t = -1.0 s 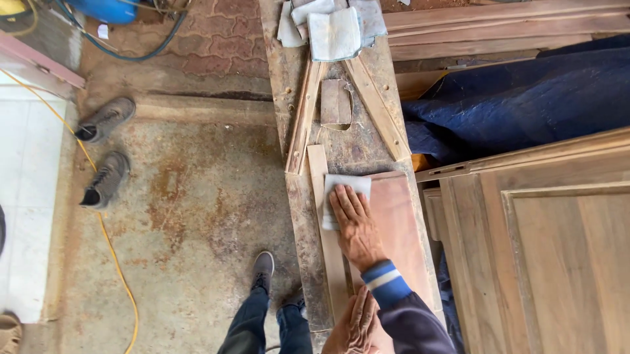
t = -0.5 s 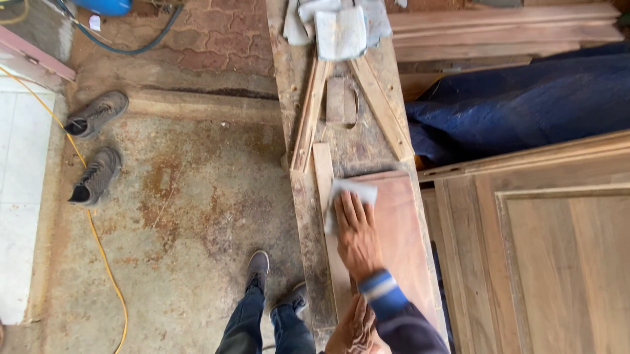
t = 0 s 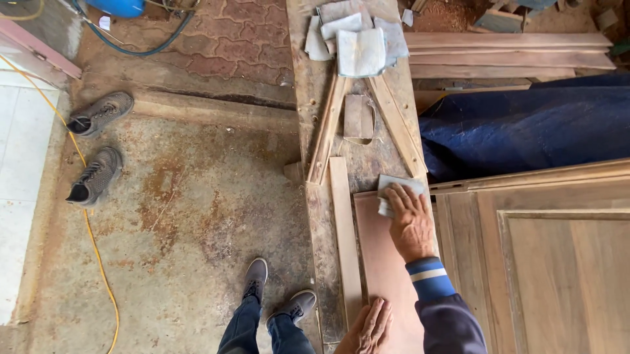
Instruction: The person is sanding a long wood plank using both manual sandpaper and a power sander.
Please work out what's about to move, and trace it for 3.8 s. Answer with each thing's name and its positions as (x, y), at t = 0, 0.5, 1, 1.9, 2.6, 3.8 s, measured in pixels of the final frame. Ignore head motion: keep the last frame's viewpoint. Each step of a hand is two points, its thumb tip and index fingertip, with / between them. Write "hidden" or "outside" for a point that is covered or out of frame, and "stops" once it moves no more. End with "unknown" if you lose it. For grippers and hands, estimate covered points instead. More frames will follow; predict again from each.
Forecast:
folded pale gray sandpaper: (400, 194) (374, 190) (372, 194) (366, 239) outside (423, 250)
left hand: (387, 337)/(387, 317) (380, 338)/(381, 304) (351, 318)/(369, 280) (386, 213)/(397, 204) (367, 218)/(399, 202) (364, 214)/(396, 205)
right hand: (392, 211)/(380, 188) (376, 207)/(369, 188) (375, 214)/(371, 187) (341, 250)/(377, 233) outside (400, 248)/(434, 245)

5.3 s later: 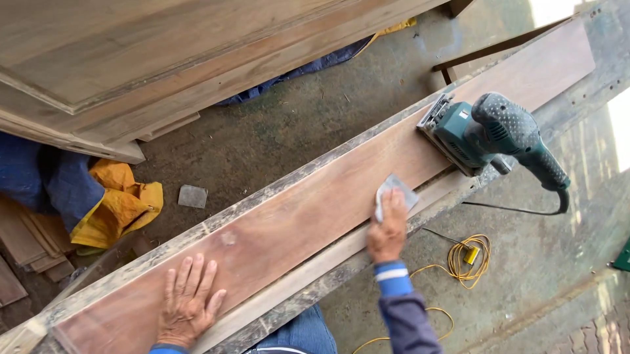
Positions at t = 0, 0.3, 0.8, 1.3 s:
folded pale gray sandpaper: (395, 198) (366, 220) (281, 228) (253, 255)
right hand: (375, 216)/(379, 196) (362, 228)/(365, 207) (300, 237)/(287, 210) (267, 271)/(250, 242)

